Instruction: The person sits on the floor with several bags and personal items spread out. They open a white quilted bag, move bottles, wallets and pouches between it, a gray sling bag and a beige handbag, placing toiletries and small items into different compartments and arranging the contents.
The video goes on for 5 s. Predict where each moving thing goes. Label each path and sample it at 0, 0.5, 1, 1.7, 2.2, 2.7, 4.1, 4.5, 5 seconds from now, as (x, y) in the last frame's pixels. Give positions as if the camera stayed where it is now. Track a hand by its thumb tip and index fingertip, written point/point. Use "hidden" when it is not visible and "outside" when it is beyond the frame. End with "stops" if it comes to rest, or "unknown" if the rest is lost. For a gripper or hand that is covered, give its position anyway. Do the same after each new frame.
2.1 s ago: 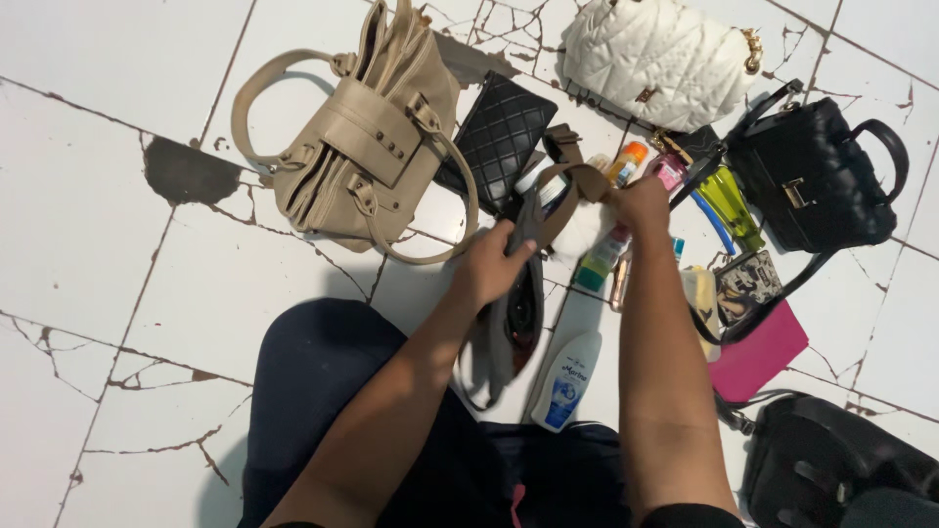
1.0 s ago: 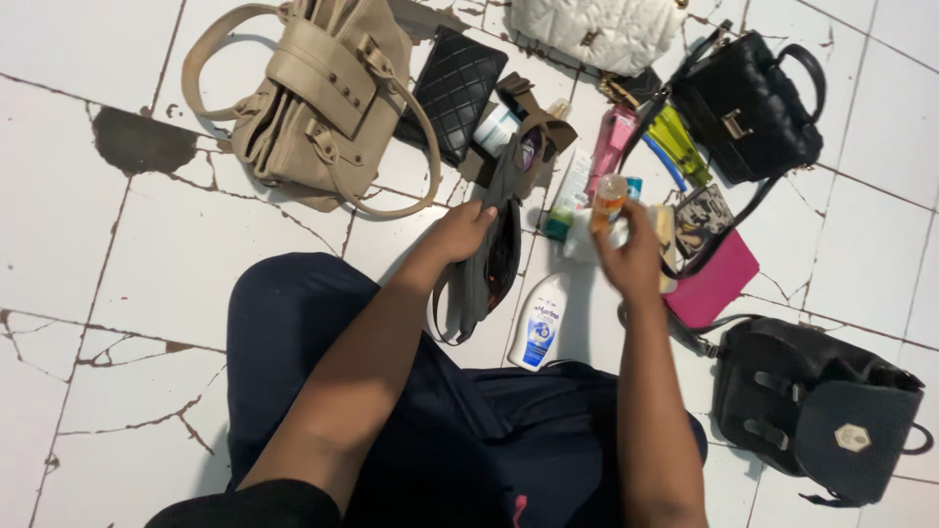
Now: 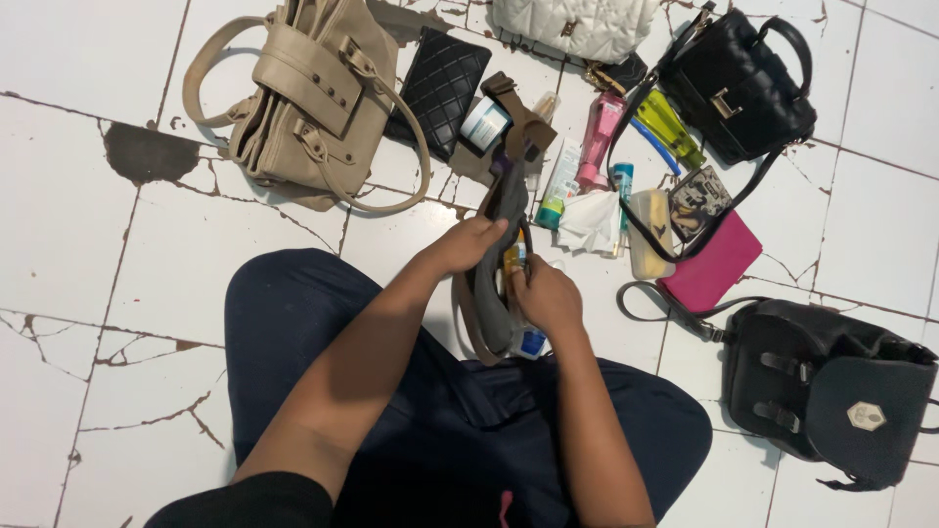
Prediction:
gray sling bag with brown strap: (496, 264) (481, 257) (465, 234) (483, 286) (467, 254) (476, 246) (482, 270) (476, 259) (476, 239)
orange spray bottle: (514, 264) (534, 264) (539, 247) stops
teal spray bottle: (622, 194) (622, 194) (622, 194) (622, 194) (622, 194) (626, 187) (516, 253) (493, 253) (477, 252)
white tissue: (588, 223) (588, 223) (588, 223) (588, 223) (588, 223) (656, 247) (619, 253) stops
left hand: (506, 222)/(495, 242) (480, 210)/(466, 202) (455, 203)/(442, 178) (482, 255)/(488, 234) (469, 213)/(467, 204) (472, 214)/(470, 194) (497, 211)/(491, 221) (490, 204)/(492, 221) (482, 237)/(460, 213)
right hand: (515, 271)/(524, 264) (558, 275)/(551, 269) (550, 259)/(560, 247) (558, 261)/(565, 249) (524, 204)/(518, 190) (595, 209)/(624, 196) (518, 266)/(532, 245) (491, 284)/(509, 226) (471, 273)/(486, 232)

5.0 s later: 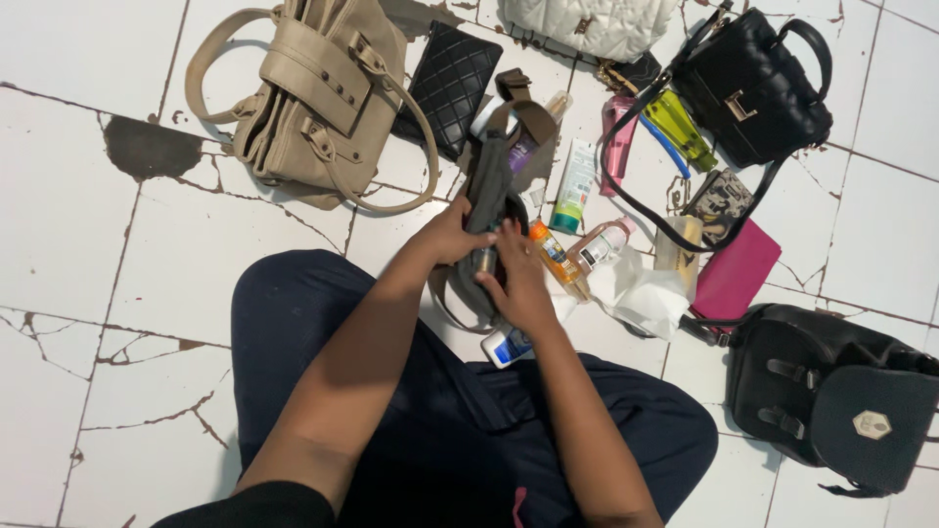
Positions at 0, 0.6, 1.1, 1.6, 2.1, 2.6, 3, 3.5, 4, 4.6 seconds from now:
gray sling bag with brown strap: (484, 242) (506, 244) (499, 237) (494, 226) (506, 218) (499, 227) (495, 252) (491, 263) (477, 255) (479, 253)
teal spray bottle: (487, 258) (505, 248) (509, 245) (502, 227) (512, 222) (503, 240) (502, 251) hidden hidden hidden
left hand: (491, 239)/(468, 213) (502, 268)/(487, 235) (492, 238)/(485, 242) (500, 238)/(469, 211) (501, 248)/(480, 218) (492, 262)/(474, 227) (503, 256)/(484, 213) (512, 214)/(496, 229) (489, 186)/(475, 192) (504, 265)/(487, 229)
right hand: (479, 277)/(496, 235) (491, 306)/(501, 282) (485, 279)/(486, 288) (497, 275)/(494, 288) (489, 299)/(490, 280) (505, 295)/(505, 290) (547, 250)/(549, 248) (520, 222)/(524, 209) (504, 274)/(502, 271) (501, 311)/(500, 307)

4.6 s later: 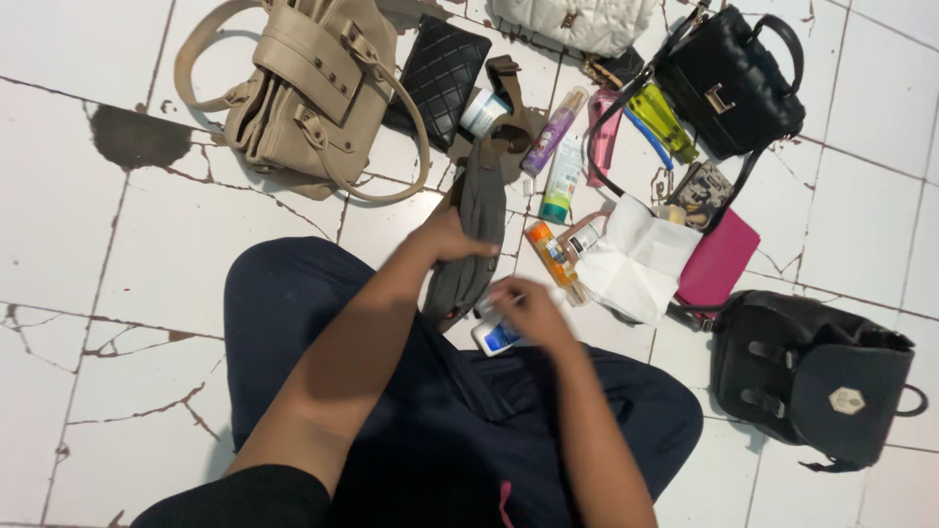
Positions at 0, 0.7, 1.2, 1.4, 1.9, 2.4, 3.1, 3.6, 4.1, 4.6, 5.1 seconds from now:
gray sling bag with brown strap: (469, 242) (486, 220) (478, 231) (478, 234) (486, 229) (528, 212) (692, 261) (715, 288) (714, 282) (713, 288) (723, 298)
white tissue: (637, 260) (676, 234) (672, 247) (668, 214) (670, 137) (693, 136) stops
beige handbag: (311, 82) (311, 82) (311, 82) (311, 82) (311, 82) (311, 82) (311, 82) (311, 82) (311, 82) (311, 82) (333, 79)
left hand: (494, 253)/(477, 220) (489, 238)/(485, 213) (481, 243)/(465, 209) (483, 245)/(471, 210) (495, 242)/(481, 196) (519, 222)/(522, 201) (467, 163)/(458, 133) (545, 441)/(576, 384) (525, 376)/(540, 306) (504, 177)/(475, 109) (317, 113)/(281, 88)
right hand: (492, 296)/(491, 292) (681, 262)/(695, 256) (663, 251)/(661, 239) (669, 217)/(680, 201) (653, 170)/(694, 158) (567, 261)/(589, 243) (702, 297)/(708, 280) (717, 303)/(756, 312) (704, 303)/(757, 307) (693, 290)/(743, 280) (558, 268)/(580, 242)

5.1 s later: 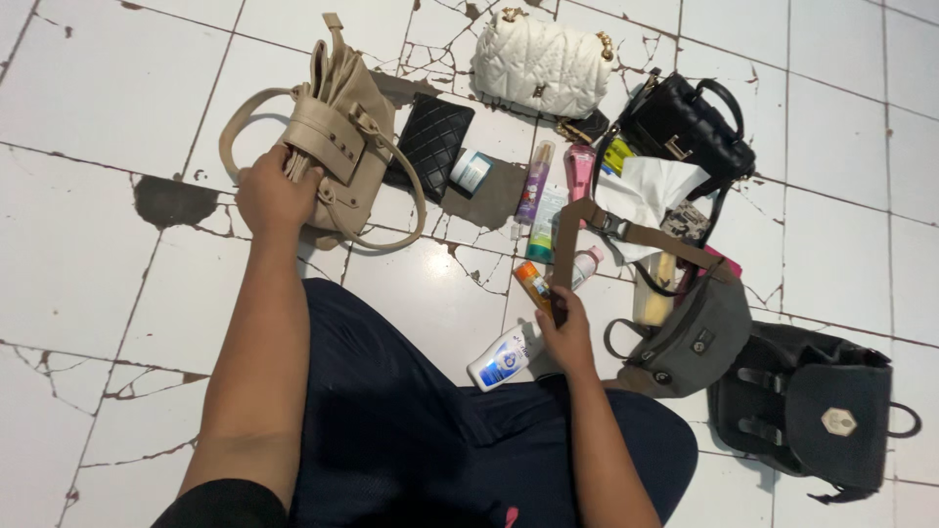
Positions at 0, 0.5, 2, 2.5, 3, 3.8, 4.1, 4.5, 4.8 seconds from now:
beige handbag: (335, 147) (361, 171) (367, 152) (453, 228) (495, 267) (498, 258) (498, 259) (492, 263) (490, 267)
black quilted wallet: (431, 144) (431, 144) (475, 131) (485, 129) stops
left hand: (320, 174)/(290, 154) (344, 188)/(324, 169) (339, 186)/(327, 170) (419, 241)/(425, 219) (451, 274)/(464, 251) (464, 250)/(473, 236) (459, 231)/(471, 225) (470, 262)/(472, 235) (462, 240)/(447, 205)
right hand: (537, 311)/(556, 286) (548, 308)/(566, 290) (486, 191)/(504, 169) (524, 324)/(517, 314) (491, 313)/(488, 306) (497, 296)/(488, 301) (492, 309)/(481, 312) (528, 199)/(537, 164) (504, 255)/(521, 232)

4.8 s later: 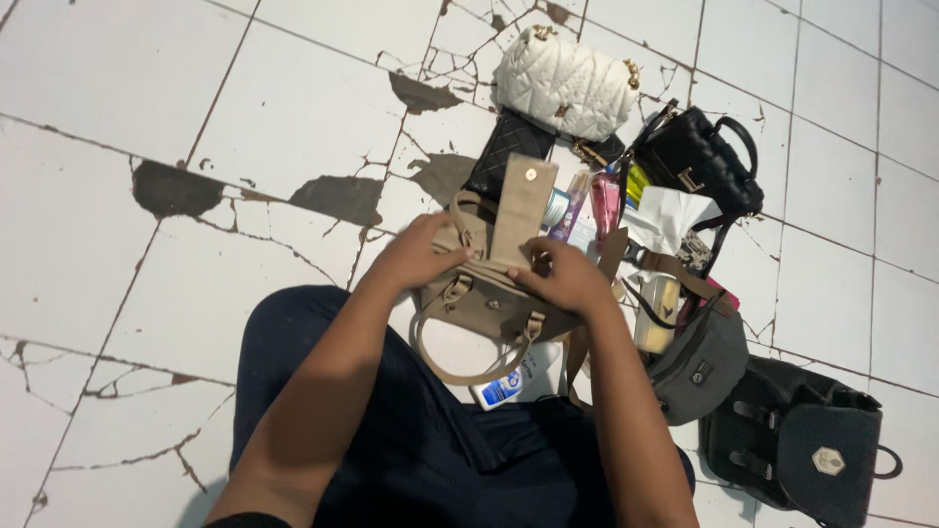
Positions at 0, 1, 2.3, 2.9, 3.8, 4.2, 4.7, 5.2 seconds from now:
beige handbag: (496, 286) (452, 261) (463, 287) (474, 266) (459, 269) (460, 266) (456, 271) (455, 259)
white lotion bottle with blue label: (511, 383) (511, 383) (511, 383) (511, 383) (536, 371) (557, 283) (459, 277) (423, 275)
left hand: (472, 258)/(455, 221) (412, 230)/(396, 201) (435, 225)/(415, 238) (423, 200)/(403, 222) (486, 296)/(498, 264) (475, 321)/(480, 240) (434, 261)/(419, 198) (444, 219)/(432, 209)
right hand: (512, 275)/(529, 252) (551, 230)/(543, 245) (442, 259)/(435, 254) (563, 296)/(555, 287) (550, 395)/(545, 366) (547, 304)/(543, 267) (479, 293)/(484, 282) (438, 297)/(442, 276)

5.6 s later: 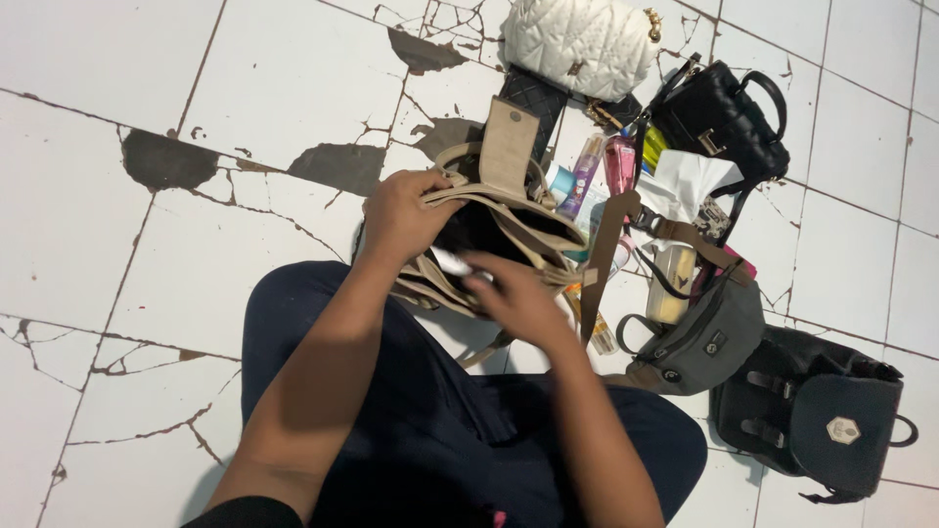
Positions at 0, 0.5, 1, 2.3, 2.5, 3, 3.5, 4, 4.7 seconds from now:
orange spray bottle: (593, 320) (580, 299) (661, 289) (484, 273) stops
beige handbag: (481, 246) (485, 256) (494, 269) (489, 262) (491, 265) (490, 265) (491, 269) stops
white face wash tube with green cap: (587, 229) (587, 229) (587, 229) (589, 217) (602, 228) (678, 229) (476, 273) (499, 289) (499, 289)
clear pink micellar water bottle: (619, 257) (619, 257) (619, 257) (619, 257) (619, 257) (619, 257) (619, 257) (647, 288) (679, 298)
left hand: (464, 202)/(448, 184) (467, 223)/(451, 214) (466, 231)/(463, 213) (474, 219)/(454, 205) (473, 220)/(452, 205) (478, 216)/(459, 208) (480, 231)/(466, 220) (500, 244)/(493, 238) (477, 277)/(472, 251)
right hand: (478, 288)/(474, 264) (566, 304)/(584, 285) (655, 299)/(677, 269) (562, 244)/(590, 231) (597, 252)/(592, 245) (634, 242)/(635, 221) (518, 278)/(520, 277) (613, 291)/(645, 272) (648, 299)/(675, 265)

